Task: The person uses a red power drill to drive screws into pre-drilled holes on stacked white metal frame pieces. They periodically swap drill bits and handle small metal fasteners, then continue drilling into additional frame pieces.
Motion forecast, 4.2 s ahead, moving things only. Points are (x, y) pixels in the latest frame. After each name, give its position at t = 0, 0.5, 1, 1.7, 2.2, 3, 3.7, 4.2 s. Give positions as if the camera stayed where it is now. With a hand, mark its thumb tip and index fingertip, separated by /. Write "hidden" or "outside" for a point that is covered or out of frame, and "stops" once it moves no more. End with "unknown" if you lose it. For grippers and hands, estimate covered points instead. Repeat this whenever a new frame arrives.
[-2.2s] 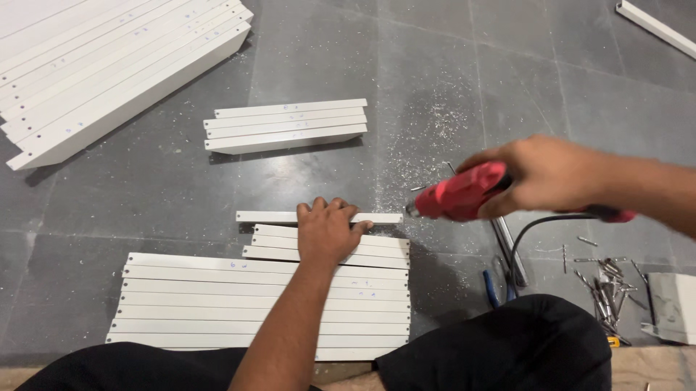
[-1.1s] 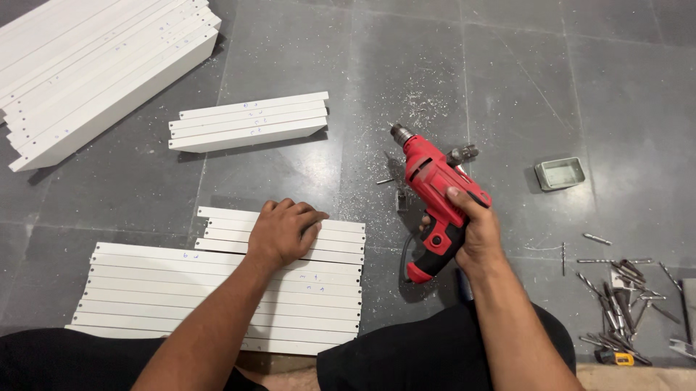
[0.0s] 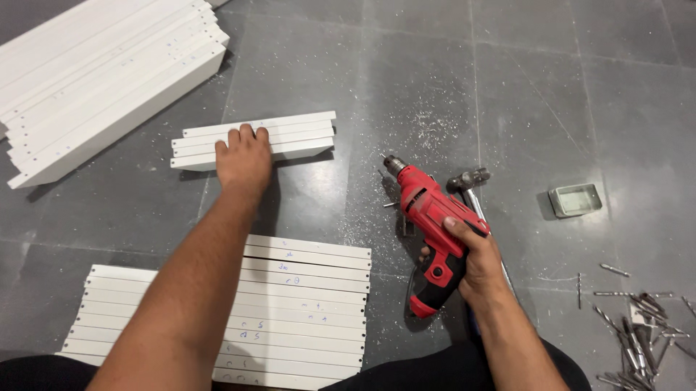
red power drill: (435, 219) (436, 216) (452, 227) (446, 232) (440, 231) (424, 219) (414, 219) (410, 217)
short white metal frame piece: (252, 155) (278, 206) (275, 227) (274, 230) stops
left hand: (267, 155)/(258, 137) (296, 213)/(286, 203) (324, 230)/(319, 220) (331, 233)/(318, 226) stops
right hand: (448, 222)/(442, 210) (451, 219)/(442, 208) (457, 236)/(460, 210) (443, 253)/(448, 206) (439, 254)/(440, 203) (392, 226)/(406, 211) (402, 238)/(413, 198) (403, 238)/(408, 196)

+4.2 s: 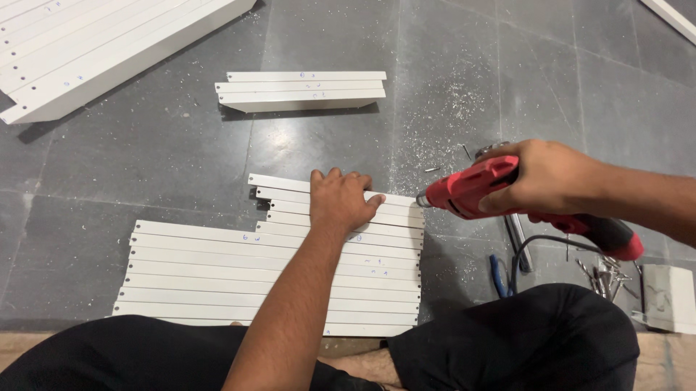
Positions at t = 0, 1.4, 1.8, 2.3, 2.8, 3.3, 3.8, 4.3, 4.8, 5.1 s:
red power drill: (489, 191) (541, 179) (509, 212) (520, 212) (493, 195) (489, 196) (503, 203) (502, 201) (508, 205) (572, 188)
right hand: (487, 210)/(482, 170) (556, 184)/(546, 163) (521, 216)/(510, 202) (519, 224)/(516, 189) (493, 215)/(483, 171) (485, 214)/(477, 180) (494, 218)/(492, 190) (494, 216)/(494, 189) (507, 217)/(503, 192) (580, 193)/(571, 171)

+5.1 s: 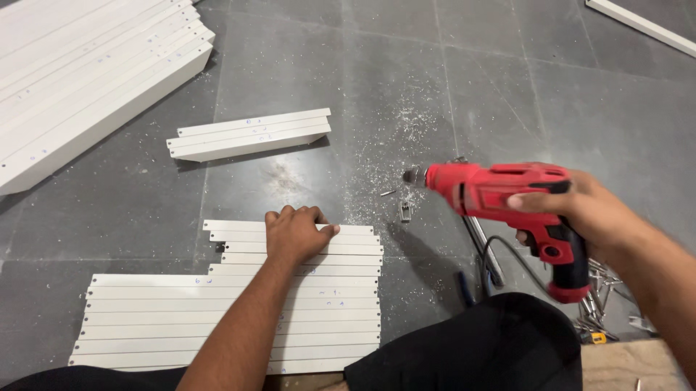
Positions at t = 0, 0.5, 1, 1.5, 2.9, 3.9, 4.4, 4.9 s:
red power drill: (506, 199) (481, 207) (463, 213) (452, 215) (443, 223) (422, 223) (423, 220) (435, 213)
short white metal frame piece: (249, 143) (249, 143) (249, 143) (249, 143) (249, 143) (261, 128) (260, 132) (295, 195)
left hand: (339, 230)/(322, 227) (253, 168)/(275, 180) (398, 237)/(404, 212) (340, 179)/(349, 161) unknown
right hand: (509, 203)/(507, 183) (505, 220)/(478, 206) (477, 218)/(459, 210) (466, 219)/(452, 212) (464, 240)/(440, 218) (437, 230)/(417, 228) (437, 230)/(418, 231) (450, 223)/(428, 220)

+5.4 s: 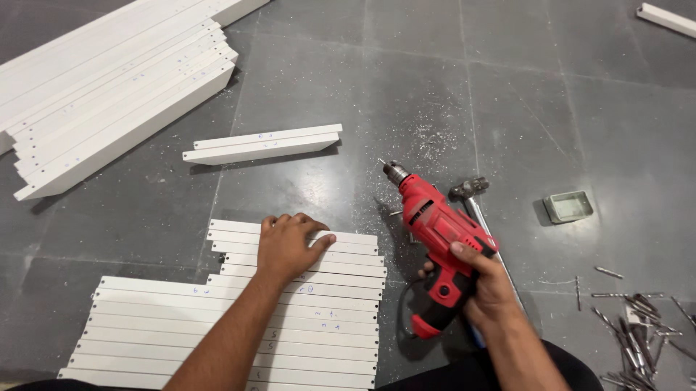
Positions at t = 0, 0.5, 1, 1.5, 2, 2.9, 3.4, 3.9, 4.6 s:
red power drill: (443, 231) (467, 241) (462, 245) (463, 242) (436, 223) (434, 222) (426, 219) (418, 219) (417, 224)
right hand: (455, 246)/(443, 230) (474, 260)/(473, 228) (469, 267)/(469, 226) (461, 265)/(465, 220) (410, 235)/(421, 216) (413, 240)/(425, 217) (405, 237)/(415, 209) (399, 239)/(407, 205) (407, 242)/(413, 210)

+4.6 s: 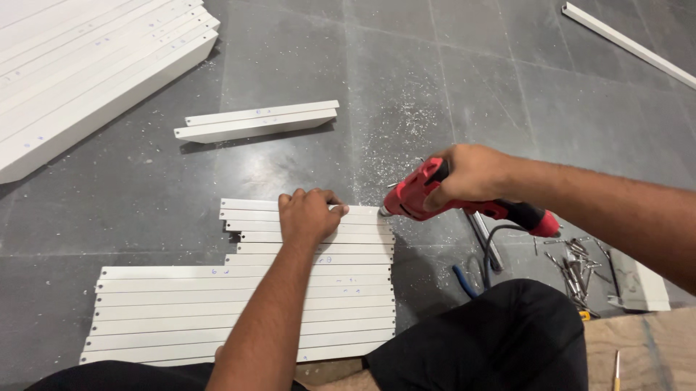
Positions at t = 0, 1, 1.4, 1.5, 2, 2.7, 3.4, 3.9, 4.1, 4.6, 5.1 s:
red power drill: (437, 193) (468, 198) (457, 197) (456, 195) (457, 194) (454, 198) (472, 194) (471, 199) (472, 196) (472, 191) (450, 180)
short white metal frame piece: (256, 125) (256, 125) (255, 120) (252, 119) (257, 119) (306, 193) stops
left hand: (348, 211)/(338, 210) (329, 192)/(319, 189) (272, 129)/(268, 112) (265, 120)/(263, 106) (263, 119)/(259, 104) (313, 196)/(314, 191) (343, 197)/(322, 195) (344, 193)/(327, 193) stops
right hand: (432, 210)/(429, 180) (486, 196)/(466, 196) (474, 195)/(455, 195) (474, 194)/(454, 194) (474, 192)/(455, 195) (470, 195)/(453, 196) (480, 195)/(471, 186) (476, 209)/(475, 183) (476, 208)/(477, 182) (466, 201)/(472, 181) (437, 195)/(436, 167)

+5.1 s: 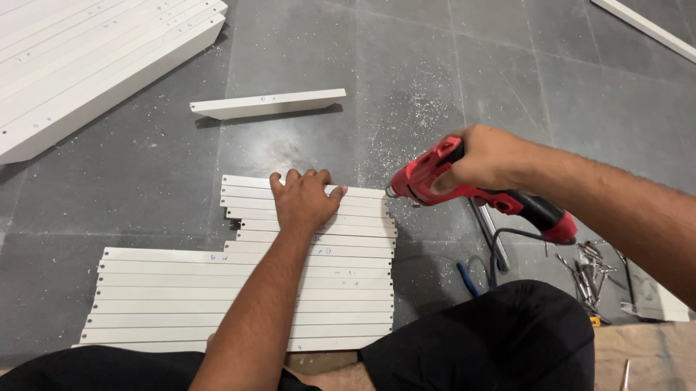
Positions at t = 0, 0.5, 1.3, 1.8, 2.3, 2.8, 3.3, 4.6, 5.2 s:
red power drill: (451, 177) (437, 173) (434, 177) (431, 179) (428, 184) (422, 185) (435, 184) (423, 180) (432, 173)
right hand: (437, 192)/(438, 163) (428, 189)/(428, 167) (425, 191)/(429, 166) (425, 196)/(429, 166) (421, 198)/(423, 169) (423, 198)/(420, 172) (426, 194)/(428, 176) (428, 202)/(421, 167) (443, 193)/(431, 163)

